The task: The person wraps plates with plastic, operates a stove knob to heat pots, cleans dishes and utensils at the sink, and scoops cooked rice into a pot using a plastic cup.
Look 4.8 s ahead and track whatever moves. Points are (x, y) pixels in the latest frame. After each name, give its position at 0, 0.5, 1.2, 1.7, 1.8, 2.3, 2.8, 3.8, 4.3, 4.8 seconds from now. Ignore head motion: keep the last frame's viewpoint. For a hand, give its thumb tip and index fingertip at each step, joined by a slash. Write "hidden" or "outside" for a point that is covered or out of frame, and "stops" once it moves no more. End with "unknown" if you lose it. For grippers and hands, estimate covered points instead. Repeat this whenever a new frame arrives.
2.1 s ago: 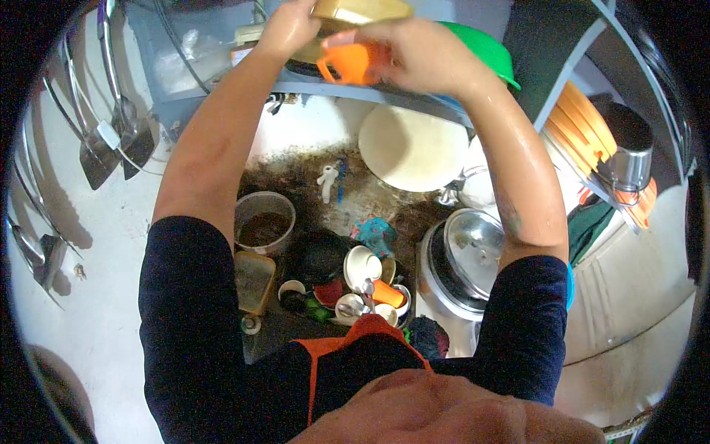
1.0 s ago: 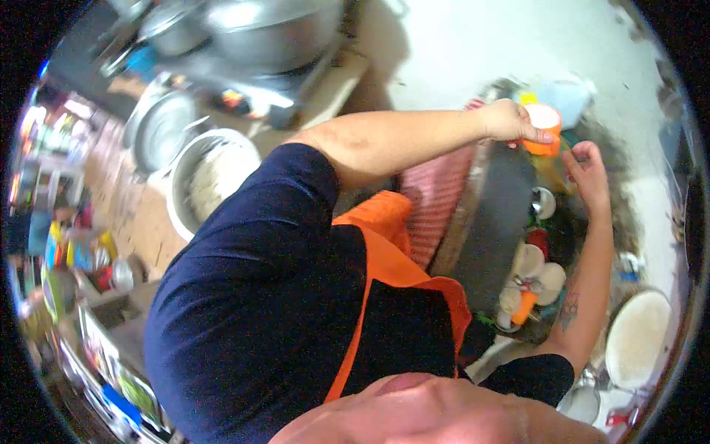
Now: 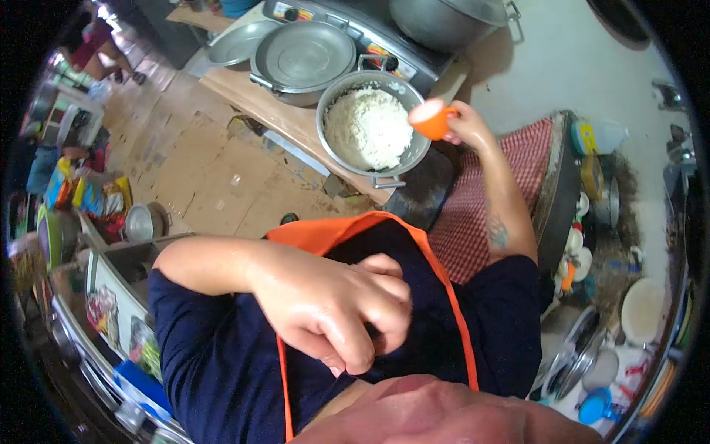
orange plastic cup: (430, 119) (373, 129) (371, 114) (365, 115) stops
left hand: (344, 378)/(355, 366) (135, 295)/(155, 301) (222, 187)/(238, 174) (310, 366)/(335, 359) (317, 362)/(336, 356) (134, 410)/(127, 394) (110, 324)/(110, 294) (264, 136)/(259, 116) (280, 120)/(279, 110) (169, 330)/(188, 288)
right hand: (447, 118)/(444, 119) (377, 133)/(382, 137) (380, 123)/(384, 100) (371, 125)/(373, 112) (372, 125)/(375, 111) (376, 124)/(371, 111) (370, 123)/(366, 113) (374, 126)/(373, 120) (374, 128)/(369, 112) (373, 130)/(370, 118)

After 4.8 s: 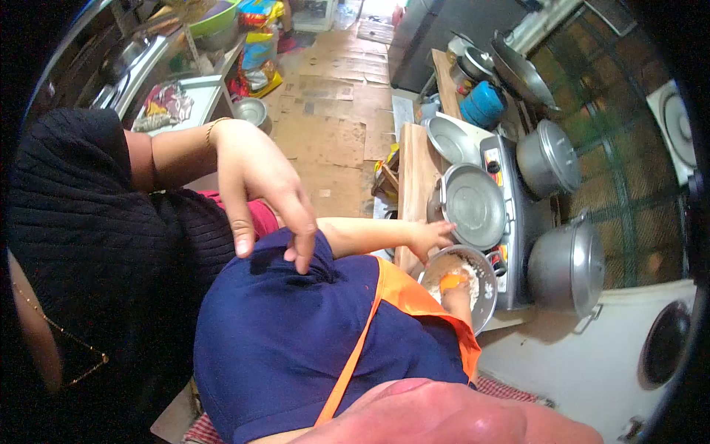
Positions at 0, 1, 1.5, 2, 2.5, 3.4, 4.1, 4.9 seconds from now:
orange plastic cup: (451, 283) (452, 286) (458, 285) (479, 282) (473, 292) (471, 282) (463, 283) (449, 278)
left hand: (268, 267)/(325, 273) (419, 270)/(444, 258) (425, 271)/(440, 256) (430, 274)/(438, 261) (439, 268)/(458, 246) (443, 255)/(455, 233) (446, 248)/(453, 231) (436, 257)/(457, 244)
right hand: (446, 298)/(453, 288) (443, 299)/(451, 296) (442, 295)/(444, 296) (467, 292)/(489, 286) (456, 303)/(467, 301) (450, 289)/(454, 292) (453, 295)/(458, 292) (443, 290)/(447, 287)

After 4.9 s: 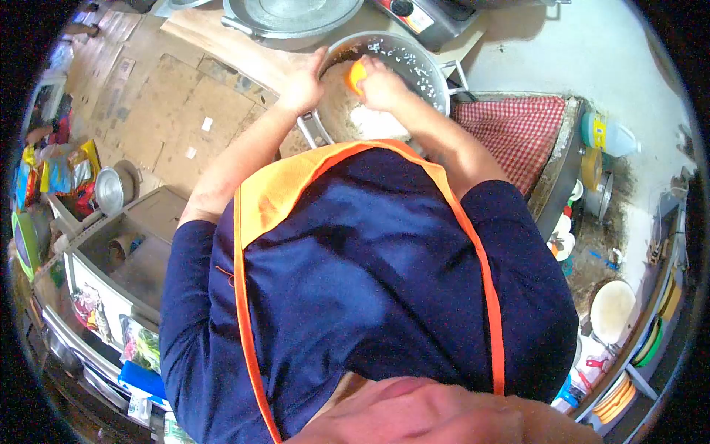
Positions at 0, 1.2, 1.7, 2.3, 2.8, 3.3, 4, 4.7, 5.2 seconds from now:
orange plastic cup: (357, 77) (370, 103) (370, 79) (374, 52) (369, 77) (374, 93) (367, 103) (361, 96) (373, 78)
left hand: (319, 80)/(323, 46) (323, 74)/(328, 42) (331, 67)/(320, 34) (313, 61)/(287, 54) (323, 92)/(313, 73) (324, 91)/(315, 69) (323, 88)/(318, 69) stops
right hand: (365, 94)/(367, 86) (375, 118)/(378, 111) (375, 95)/(378, 86) (376, 75)/(378, 64) (375, 97)/(377, 85) (383, 104)/(382, 96) (380, 121)/(377, 112) (365, 110)/(367, 100) (373, 95)/(377, 89)

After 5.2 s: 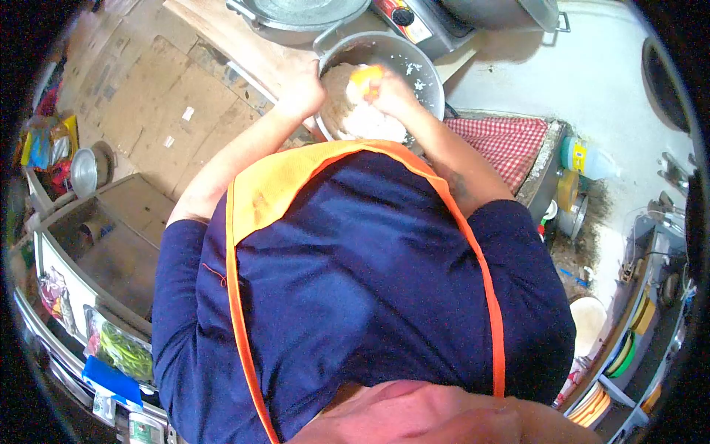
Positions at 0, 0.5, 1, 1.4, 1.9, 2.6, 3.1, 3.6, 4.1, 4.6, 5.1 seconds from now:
orange plastic cup: (366, 82) (353, 74) (358, 99) (351, 109) (382, 66) (379, 71) (408, 107) (393, 138) (175, 117) hidden hidden
metal pot of cooked rice: (379, 94) (380, 94) (380, 94) (380, 94) (381, 93) (380, 95) (380, 93) (360, 114) (173, 98) hidden hidden
left hand: (318, 81)/(317, 67) (318, 83)/(317, 71) (318, 83)/(316, 62) (319, 84)/(316, 65) (321, 84)/(317, 66) (321, 84)/(318, 67) (331, 128)/(339, 129) (292, 138)/(297, 89) (119, 134)/(131, 86) unknown
right hand: (364, 99)/(368, 94) (347, 95)/(354, 87) (365, 110)/(370, 100) (357, 127)/(359, 115) (376, 88)/(381, 82) (376, 90)/(382, 79) (408, 126)/(405, 106) (401, 154)/(409, 158) (182, 125)/(187, 128) unknown

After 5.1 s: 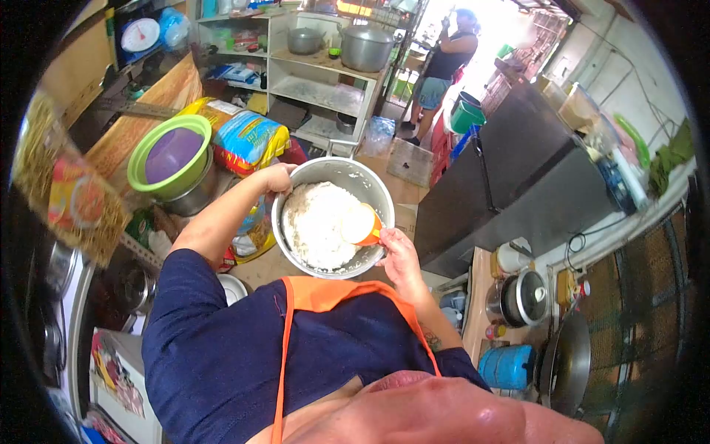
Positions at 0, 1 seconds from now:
orange plastic cup: (363, 225) (325, 54)
metal pot of cooked rice: (333, 218) (312, 57)
left hand: (286, 194)/(303, 177) (287, 57)/(293, 55)
right hand: (385, 232)/(383, 236) (336, 52)/(334, 55)

